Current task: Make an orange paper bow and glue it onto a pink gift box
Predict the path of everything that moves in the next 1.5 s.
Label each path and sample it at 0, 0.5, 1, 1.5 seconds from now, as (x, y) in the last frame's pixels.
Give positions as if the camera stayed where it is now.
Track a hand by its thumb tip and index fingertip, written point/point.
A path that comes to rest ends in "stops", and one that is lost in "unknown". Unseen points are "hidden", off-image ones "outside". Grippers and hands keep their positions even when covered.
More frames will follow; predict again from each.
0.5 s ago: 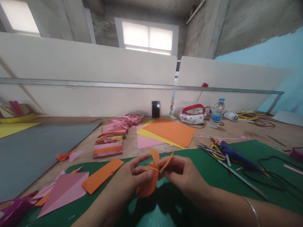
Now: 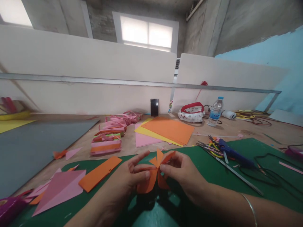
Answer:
right hand: (158, 168)/(159, 164) (161, 165)/(161, 157) (161, 164)/(161, 163) (161, 167)/(165, 162)

